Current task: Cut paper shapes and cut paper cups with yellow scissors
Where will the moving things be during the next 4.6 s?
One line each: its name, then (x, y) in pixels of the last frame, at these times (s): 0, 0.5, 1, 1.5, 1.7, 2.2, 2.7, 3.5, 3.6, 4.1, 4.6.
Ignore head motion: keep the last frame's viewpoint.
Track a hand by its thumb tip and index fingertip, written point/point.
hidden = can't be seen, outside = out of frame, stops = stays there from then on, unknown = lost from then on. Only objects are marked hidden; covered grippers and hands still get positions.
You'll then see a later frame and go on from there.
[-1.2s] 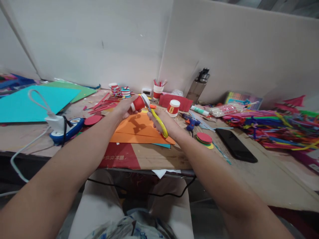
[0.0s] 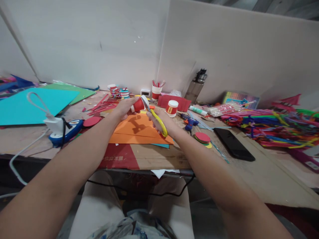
left hand: (140, 96)/(141, 101) (140, 95)/(141, 100) (140, 95)/(141, 101) (135, 95)/(140, 102) (135, 96)/(140, 103) (136, 93)/(138, 100) (138, 94)/(139, 101) (134, 92)/(138, 100) stops

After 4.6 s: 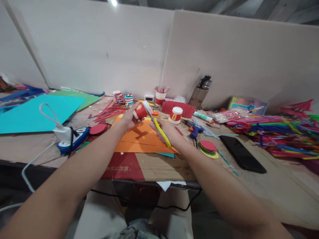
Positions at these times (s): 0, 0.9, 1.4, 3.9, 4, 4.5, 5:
yellow-handled scissors: (156, 123) (154, 130) (155, 129) (162, 124) (161, 124) (160, 126) hidden
left hand: (140, 100)/(142, 108) (137, 104)/(140, 110) (138, 105)/(140, 109) (145, 104)/(146, 110) (145, 104)/(147, 110) (141, 103)/(147, 111) (145, 105)/(147, 110)
right hand: (149, 123)/(154, 129) (148, 129)/(152, 132) (149, 131)/(152, 133) (155, 124)/(157, 130) stops

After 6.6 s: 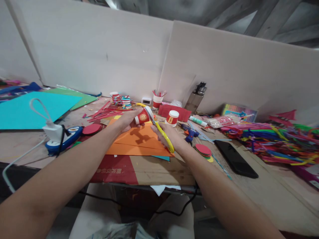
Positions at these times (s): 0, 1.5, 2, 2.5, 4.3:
red and white paper cup: (143, 117) (141, 117) (143, 116) (142, 116) (125, 114)
left hand: (144, 108)/(146, 112) (140, 105)/(144, 113) (145, 107)/(146, 112) (141, 105)/(143, 112) (126, 104)/(128, 108)
right hand: (151, 127)/(154, 132) (150, 128)/(154, 134) (152, 127)/(154, 133) (151, 127)/(154, 133) (156, 122)/(156, 123)

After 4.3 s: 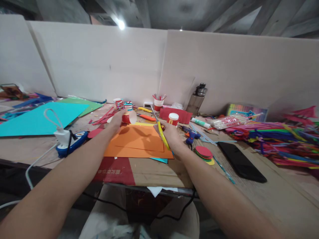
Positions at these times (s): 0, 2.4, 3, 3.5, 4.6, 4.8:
yellow-handled scissors: (159, 125) (169, 120) (161, 124) (160, 125) (156, 128) (155, 129)
red and white paper cup: (126, 119) (140, 132) (139, 114) (138, 107) stops
white paper cup rim ring: (133, 118) (154, 133) stops
left hand: (127, 109)/(129, 113) (145, 124)/(147, 114) (140, 112)/(141, 110) (134, 107)/(135, 106) (130, 102)/(137, 106) (131, 102)/(137, 106)
right hand: (154, 125)/(155, 126) (164, 115)/(162, 117) (153, 121)/(154, 118) (152, 124)/(154, 124) (149, 129)/(152, 131) (148, 131)/(152, 133)

